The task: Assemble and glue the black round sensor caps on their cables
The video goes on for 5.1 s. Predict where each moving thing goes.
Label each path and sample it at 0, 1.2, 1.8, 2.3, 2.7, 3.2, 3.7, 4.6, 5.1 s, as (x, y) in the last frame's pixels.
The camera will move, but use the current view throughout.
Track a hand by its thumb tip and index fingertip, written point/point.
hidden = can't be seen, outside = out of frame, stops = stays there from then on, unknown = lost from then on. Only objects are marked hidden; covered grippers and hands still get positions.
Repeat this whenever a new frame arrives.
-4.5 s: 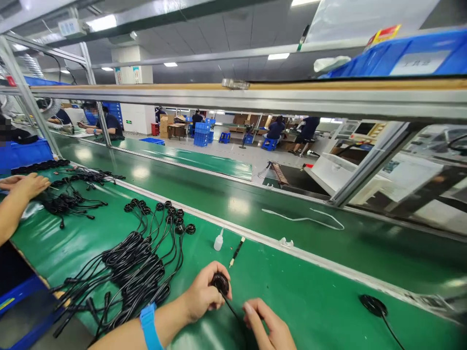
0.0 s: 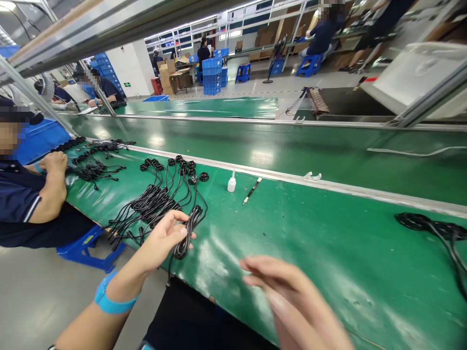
black cable with round sensor cap: (188, 227) (211, 227) (225, 248) (239, 223) (242, 221) (244, 227) stops
left hand: (188, 227)/(187, 221) (169, 209)/(169, 199) (231, 258)/(233, 241) (243, 219)/(249, 218) (243, 226)/(248, 218) (241, 219)/(251, 233) (244, 225)/(249, 230) (245, 231)/(252, 220) (246, 233)/(254, 226)
right hand: (258, 282)/(246, 267) (344, 279)/(329, 268) (244, 243)/(244, 249) (254, 230)/(251, 228) (253, 235)/(250, 234) (259, 238)/(247, 227) (254, 241)/(243, 232) (256, 235)/(257, 239) (256, 234)/(260, 241)

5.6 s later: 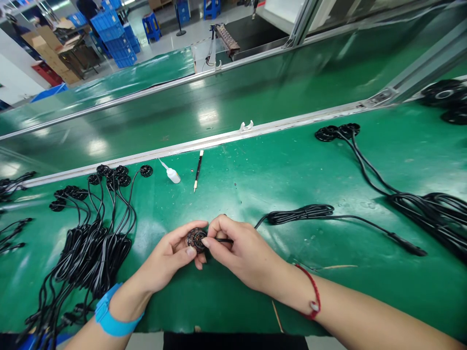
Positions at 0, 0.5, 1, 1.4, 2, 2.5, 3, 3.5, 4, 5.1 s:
left hand: (198, 250)/(206, 223) (194, 240)/(202, 220) (196, 243)/(202, 219) (198, 244)/(204, 222) (199, 249)/(206, 225) (201, 252)/(206, 225) (198, 249)/(203, 224) (199, 250)/(204, 224) stops

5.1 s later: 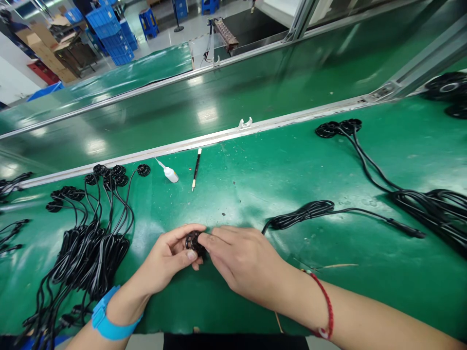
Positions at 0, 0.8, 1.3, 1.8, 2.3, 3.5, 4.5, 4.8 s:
left hand: (200, 253)/(207, 228) (194, 243)/(200, 221) (200, 248)/(207, 225) (194, 240)/(199, 217) (192, 245)/(195, 223) (196, 248)/(197, 224) (196, 243)/(202, 221) (198, 243)/(204, 222)
right hand: (209, 246)/(202, 250) (211, 237)/(208, 248) (212, 240)/(209, 249) (212, 240)/(202, 244) (214, 238)/(213, 249) stops

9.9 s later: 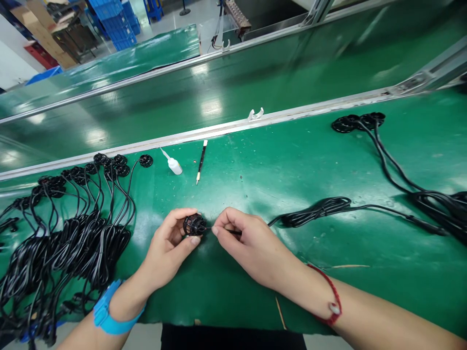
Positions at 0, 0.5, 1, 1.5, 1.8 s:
black cable with round sensor cap: (194, 226) (195, 226) (200, 237) (196, 233) (194, 228)
left hand: (200, 235)/(196, 213) (201, 234)/(196, 214) (200, 237)/(211, 229) (198, 233)/(208, 224) (198, 233)/(203, 214)
right hand: (217, 228)/(219, 239) (215, 228)/(212, 235) (216, 230)/(211, 237) (214, 235)/(210, 244) (212, 234)/(209, 244)

